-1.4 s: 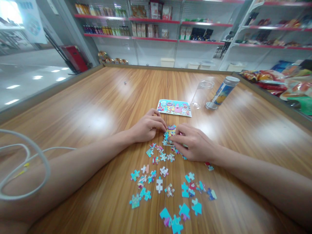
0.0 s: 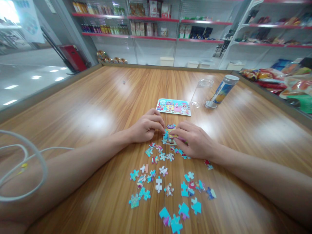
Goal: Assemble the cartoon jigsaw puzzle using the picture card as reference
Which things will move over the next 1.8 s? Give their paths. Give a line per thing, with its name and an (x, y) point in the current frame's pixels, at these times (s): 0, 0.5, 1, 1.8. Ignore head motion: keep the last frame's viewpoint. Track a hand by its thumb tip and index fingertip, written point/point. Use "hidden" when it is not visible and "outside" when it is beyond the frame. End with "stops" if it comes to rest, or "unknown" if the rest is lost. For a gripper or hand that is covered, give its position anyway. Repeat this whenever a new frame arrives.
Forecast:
right hand: (176, 139)/(171, 136) (173, 142)/(169, 136) (182, 130)/(177, 132) (184, 130)/(179, 134)

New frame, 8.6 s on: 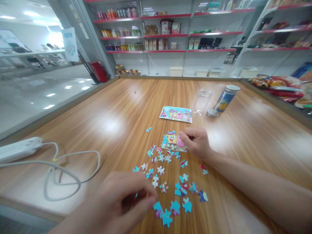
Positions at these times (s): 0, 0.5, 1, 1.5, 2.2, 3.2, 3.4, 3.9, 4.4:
blue patterned puzzle piece: (150, 174) (150, 174) (154, 169) (155, 171) (168, 119) (167, 131) stops
left hand: (146, 198)/(150, 199) (151, 193)/(153, 168) (151, 173)/(151, 166) (152, 173)/(150, 171) (168, 119)/(170, 118) (167, 131)/(169, 129) stops
right hand: (181, 133)/(194, 143) (180, 134)/(192, 145) (180, 134)/(194, 144) (181, 134)/(193, 144) (179, 134)/(191, 144) (176, 141)/(174, 137) stops

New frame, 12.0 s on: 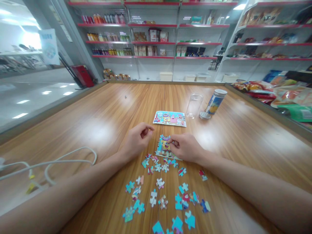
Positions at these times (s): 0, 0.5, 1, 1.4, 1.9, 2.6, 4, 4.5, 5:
white multicolored puzzle piece: (163, 202) (163, 202) (163, 202) (163, 202) (163, 202) (163, 203) (160, 187) stops
turquoise and white puzzle piece: (165, 168) (165, 168) (165, 168) (165, 168) (165, 168) (165, 168) (165, 168) (165, 168) (167, 175)
left hand: (153, 132)/(155, 132) (163, 137)/(167, 138) (163, 137)/(167, 138) (164, 137)/(168, 138) (163, 138)/(168, 139) (163, 138)/(168, 139) (164, 138)/(169, 139) (163, 135)/(168, 135) (163, 138)/(169, 138)
right hand: (171, 145)/(169, 145) (176, 139)/(172, 139) (176, 140)/(172, 141) (168, 164)/(165, 166) (168, 167)/(164, 168) (168, 200)/(165, 201) (166, 169)/(162, 170) (172, 164)/(170, 167) (174, 169)/(173, 172)

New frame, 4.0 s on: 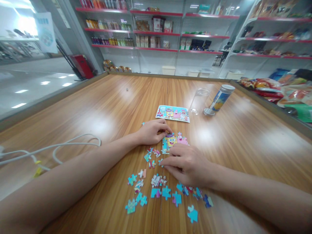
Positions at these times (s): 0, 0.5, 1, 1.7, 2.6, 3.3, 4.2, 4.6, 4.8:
turquoise and white puzzle piece: (171, 163) (171, 163) (171, 170) stops
small turquoise patterned puzzle piece: hidden hidden hidden (182, 158) (176, 154) (173, 142) (171, 138) (170, 134) (170, 134)
left hand: (167, 133)/(172, 134) (166, 129)/(171, 130) (166, 132)/(172, 133) (166, 132)/(172, 132) (159, 121)/(163, 120) (165, 133)/(169, 133) (166, 132)/(169, 132) stops
right hand: (169, 163)/(164, 164) (175, 159)/(173, 161) (178, 164)/(175, 167) (186, 154)/(184, 158) (183, 167)/(177, 162) (175, 143)/(175, 141) (175, 144)/(173, 145) (175, 143)/(170, 138) (174, 143)/(170, 136)

